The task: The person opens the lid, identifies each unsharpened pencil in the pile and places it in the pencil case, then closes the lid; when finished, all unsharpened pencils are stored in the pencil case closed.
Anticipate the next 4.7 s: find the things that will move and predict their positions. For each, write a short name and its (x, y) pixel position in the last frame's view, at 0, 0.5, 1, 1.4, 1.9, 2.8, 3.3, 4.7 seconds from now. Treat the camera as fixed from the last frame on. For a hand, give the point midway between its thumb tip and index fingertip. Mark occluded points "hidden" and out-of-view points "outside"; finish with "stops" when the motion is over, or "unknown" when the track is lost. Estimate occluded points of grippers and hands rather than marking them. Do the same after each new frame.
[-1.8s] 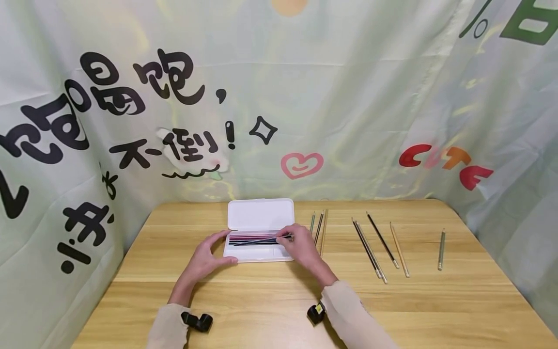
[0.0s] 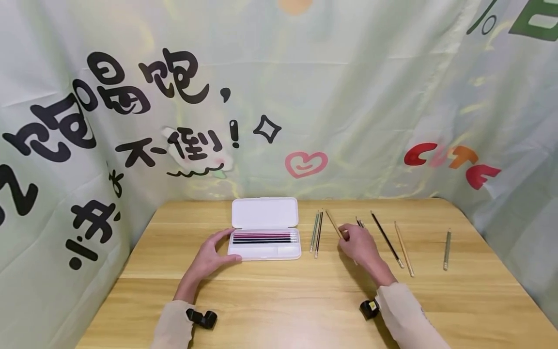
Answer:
light wooden pencil: (341, 236) (341, 233) (334, 227) (318, 229) (289, 230) (263, 239) stops
right hand: (346, 235) (348, 235) (345, 230) (329, 232) (304, 233) (276, 236) (289, 219) (300, 221)

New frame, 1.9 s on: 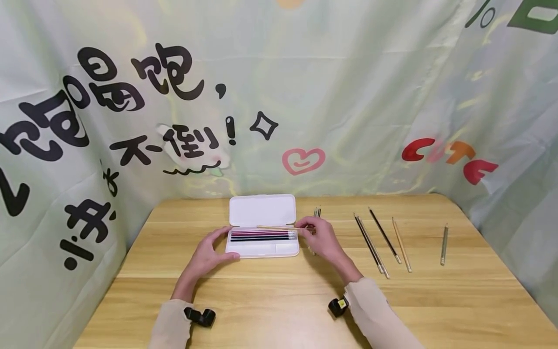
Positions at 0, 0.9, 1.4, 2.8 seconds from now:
light wooden pencil: (287, 228) (260, 236) stops
right hand: (302, 230) (274, 234) (287, 216) (298, 219)

